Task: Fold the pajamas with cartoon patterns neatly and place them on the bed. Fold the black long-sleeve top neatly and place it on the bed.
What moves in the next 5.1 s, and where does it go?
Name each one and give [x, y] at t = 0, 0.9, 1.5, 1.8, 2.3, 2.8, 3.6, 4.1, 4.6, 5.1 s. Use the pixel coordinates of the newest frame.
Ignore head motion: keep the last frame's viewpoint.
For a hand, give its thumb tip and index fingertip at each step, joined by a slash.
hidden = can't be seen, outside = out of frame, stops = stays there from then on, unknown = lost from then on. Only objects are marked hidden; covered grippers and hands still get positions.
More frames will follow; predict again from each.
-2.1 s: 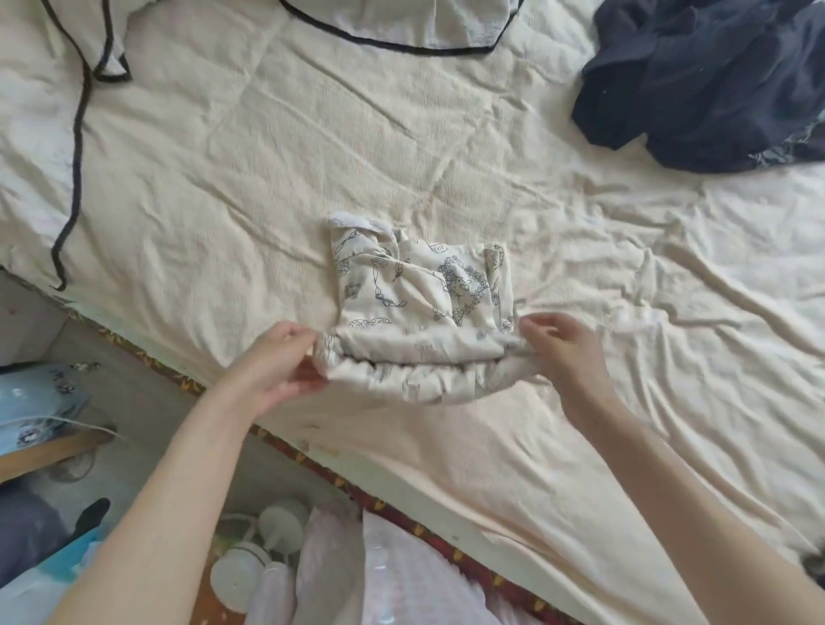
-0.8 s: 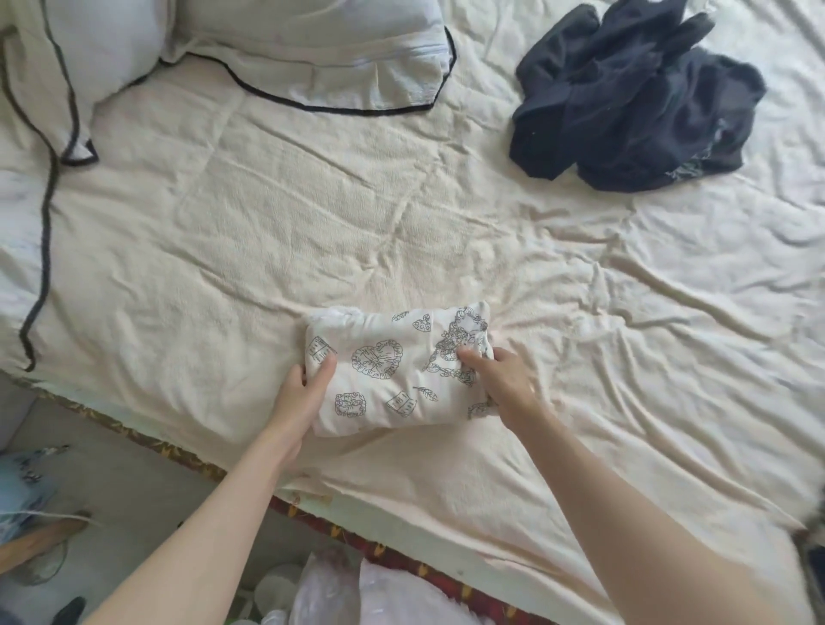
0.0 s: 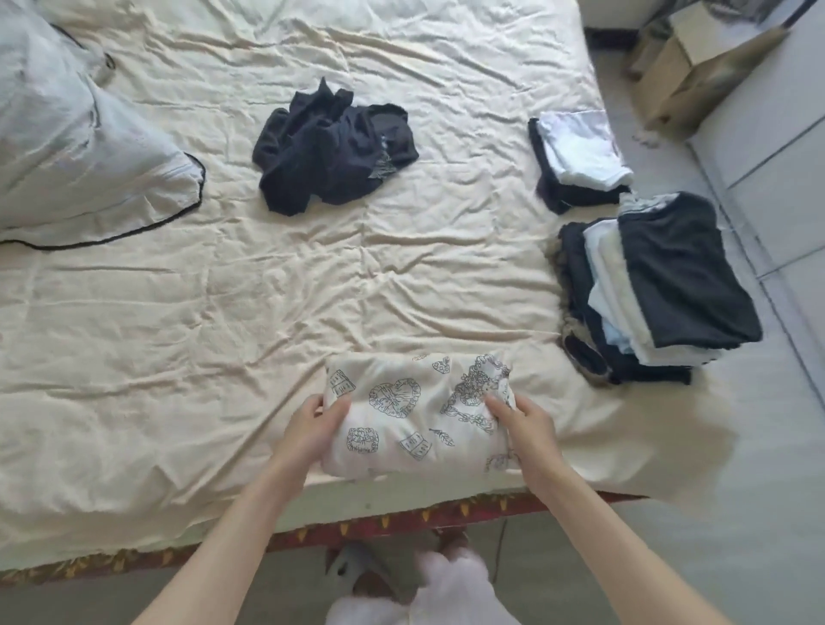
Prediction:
cream cartoon-print pajamas: [419, 415] [634, 119] [616, 122] [609, 120] [597, 123] stops
black long-sleeve top: [316, 148] [316, 148] [316, 148] [316, 148] [316, 148] [316, 148] [379, 196] [452, 261] [447, 213] [184, 290]
left hand: [348, 395]/[347, 400] [592, 73]/[575, 72] [596, 152]/[594, 133] [579, 158]/[582, 141] [395, 256]/[364, 226] [382, 279]/[347, 240] [370, 266]/[354, 259] [441, 260]/[439, 261] [261, 70]/[290, 58] unknown
right hand: [483, 393]/[483, 393] [644, 167]/[639, 167] [634, 157]/[631, 161] [603, 165]/[603, 155] [482, 177]/[476, 162] [355, 174]/[347, 138] [443, 204]/[436, 208] [485, 186]/[472, 187] outside outside

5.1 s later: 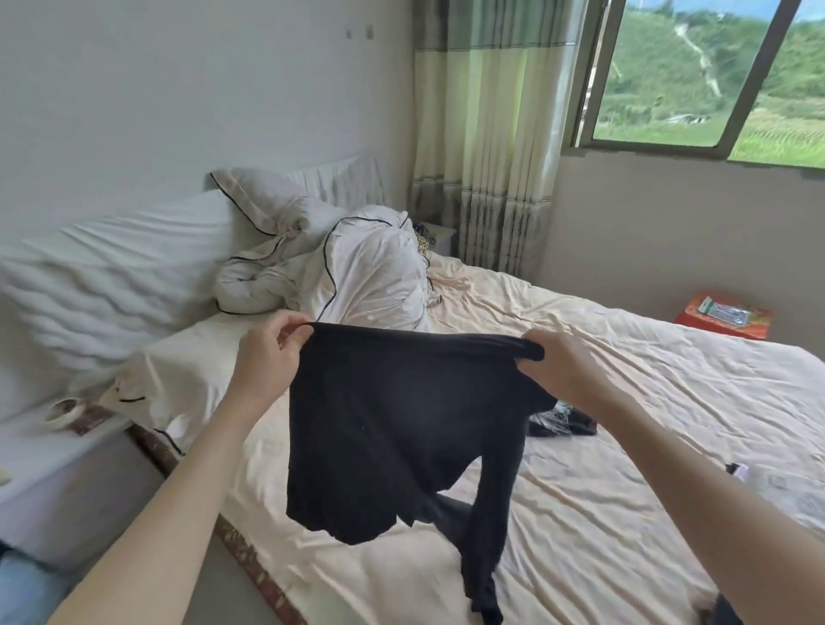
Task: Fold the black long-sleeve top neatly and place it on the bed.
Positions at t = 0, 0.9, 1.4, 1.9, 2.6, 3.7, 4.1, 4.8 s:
black long-sleeve top: [400, 425] [292, 426] [333, 391] [300, 384] [325, 406] [316, 505] [319, 529] [315, 508]
left hand: [305, 326]/[311, 325] [243, 327]/[241, 318] [253, 286]/[254, 282] [217, 257]/[226, 245] [280, 283]/[278, 282] [246, 482]/[248, 486] [274, 534]/[277, 529] [248, 459]/[245, 458]
right hand: [526, 359]/[524, 361] [295, 350]/[285, 345] [261, 276]/[264, 288] [315, 321]/[311, 327] [303, 304]/[302, 315] [333, 451]/[330, 459] [343, 483]/[344, 484] [339, 419]/[333, 421]

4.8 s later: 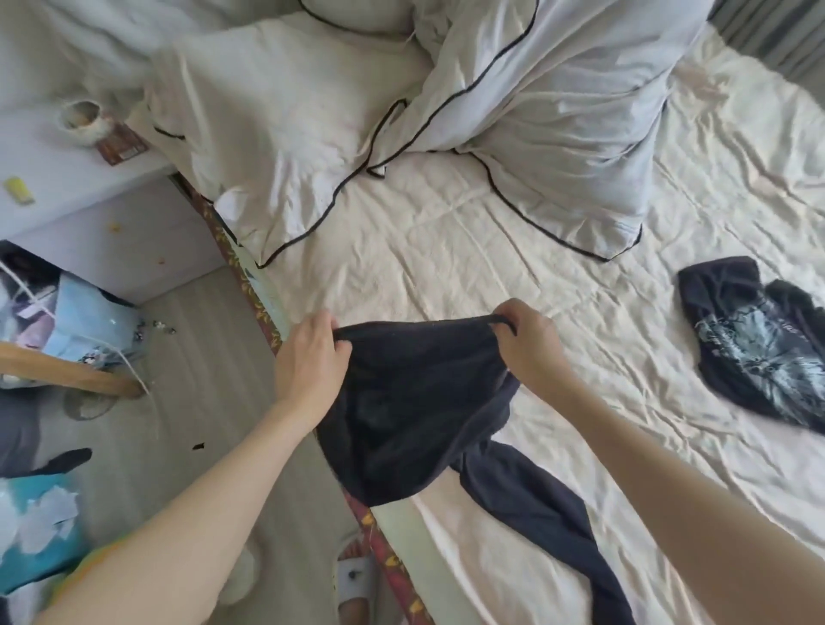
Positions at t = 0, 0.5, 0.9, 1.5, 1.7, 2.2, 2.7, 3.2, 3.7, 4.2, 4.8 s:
black long-sleeve top: [412, 406] [549, 150] hidden hidden hidden hidden hidden [782, 615] hidden hidden [469, 310]
left hand: [336, 334]/[332, 331] outside unknown
right hand: [501, 319]/[489, 318] outside unknown

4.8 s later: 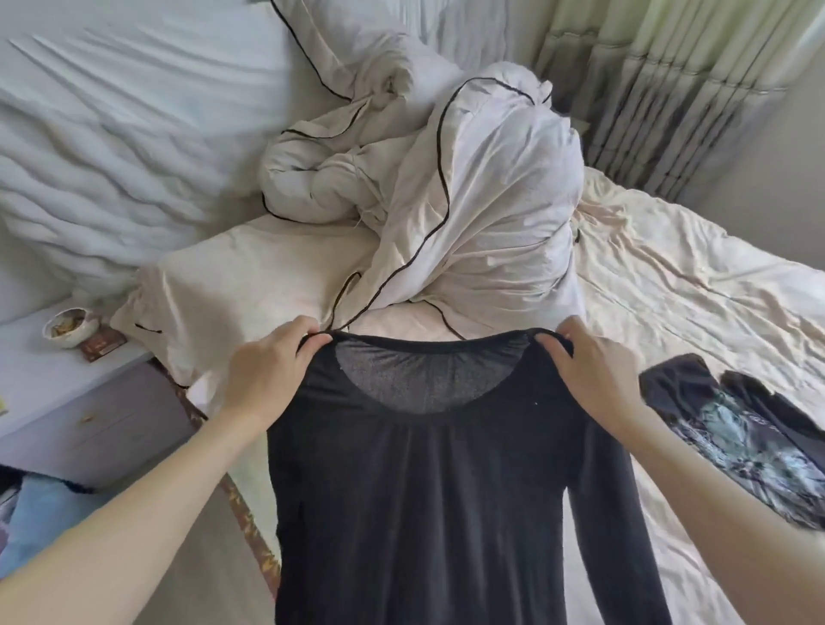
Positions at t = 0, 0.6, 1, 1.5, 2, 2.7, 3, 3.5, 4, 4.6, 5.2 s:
black long-sleeve top: [425, 503] [424, 439] [428, 453] [431, 493] [406, 488] [409, 489] [383, 473] [409, 481] [416, 501] [422, 514] [423, 524]
left hand: [323, 338]/[308, 336] [372, 321]/[361, 323] [379, 343]/[370, 338] [303, 435]/[304, 428] [257, 464]/[259, 451] [283, 454]/[282, 451] [221, 403]/[218, 408] [227, 415]/[228, 412] [327, 522]/[325, 528] [316, 553]/[310, 564] outside
right hand: [543, 327]/[565, 335] [490, 327]/[503, 333] [485, 348]/[494, 346] [387, 467]/[397, 441] [365, 516]/[377, 479] [345, 489]/[362, 454] [346, 490]/[361, 454] [324, 462]/[335, 431] [418, 537]/[431, 510] [542, 609]/outside outside

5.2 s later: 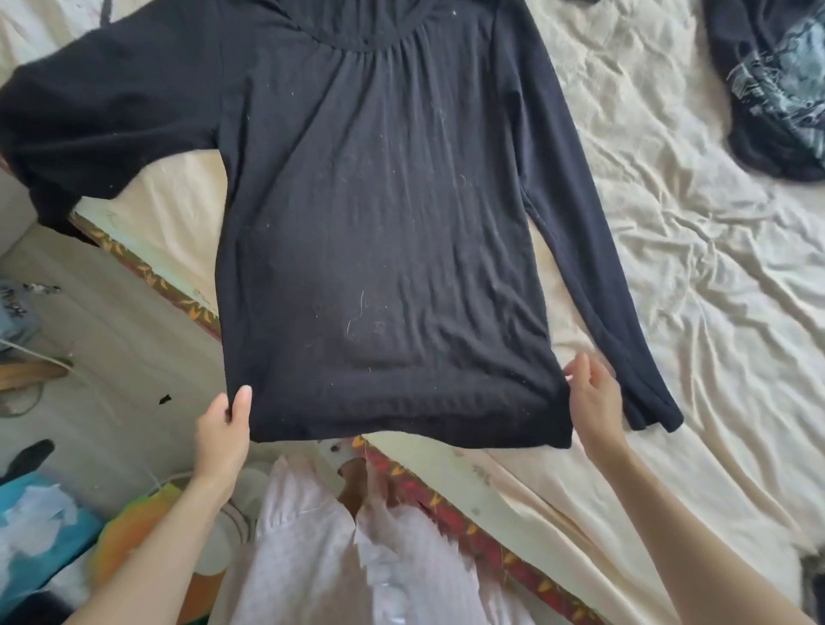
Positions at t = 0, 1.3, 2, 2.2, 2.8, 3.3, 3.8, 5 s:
black long-sleeve top: [384, 238] [389, 231] [387, 224] [390, 217] [393, 207] [378, 205] [384, 191] [372, 197]
left hand: [243, 386]/[238, 423] [372, 321]/[362, 283] [407, 305]/[390, 241] [403, 307]/[390, 241] [358, 232]/[364, 227] [405, 239]/[412, 248] [406, 293]/[406, 296] [404, 310]/[383, 302]
right hand: [580, 353]/[566, 379] [635, 324]/[645, 317] [649, 207]/[656, 231] [723, 155]/[732, 170] [486, 220]/[484, 198] [549, 193]/[540, 201] [456, 332]/[449, 329] [398, 271]/[404, 278]

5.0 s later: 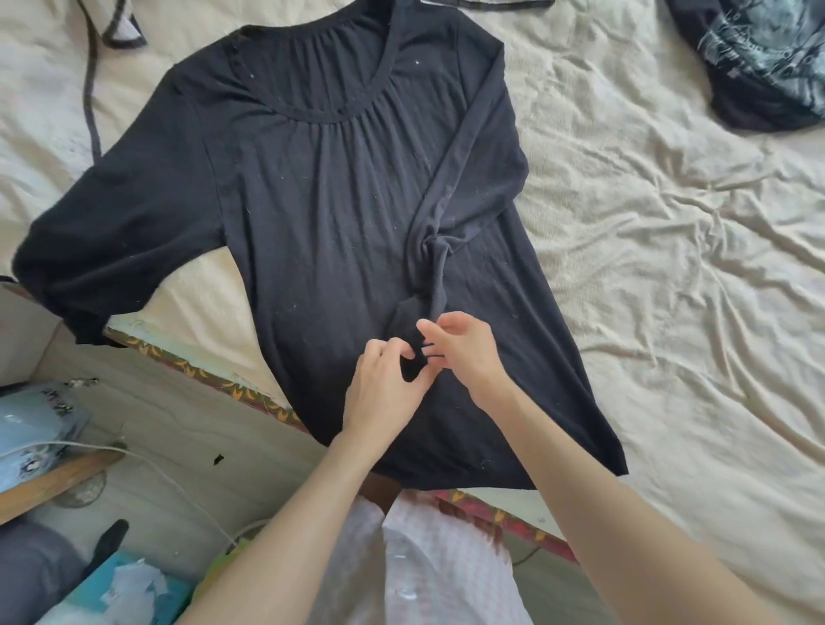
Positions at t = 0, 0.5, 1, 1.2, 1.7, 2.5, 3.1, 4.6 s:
black long-sleeve top: [380, 258] [379, 263] [384, 255] [378, 257] [389, 255] [409, 211] [402, 213] [385, 251]
left hand: [435, 358]/[412, 352] [402, 349]/[401, 347] [305, 343]/[308, 349] [282, 334]/[285, 336] [359, 212]/[363, 208] [421, 77]/[433, 74] [445, 15]/[442, 27] [380, 229]/[374, 233]
right hand: [421, 321]/[427, 326] [438, 330]/[428, 334] [432, 345]/[426, 345] [445, 279]/[438, 285] [506, 166]/[489, 175] [514, 151]/[512, 147] [487, 164]/[491, 159] [437, 264]/[447, 271]

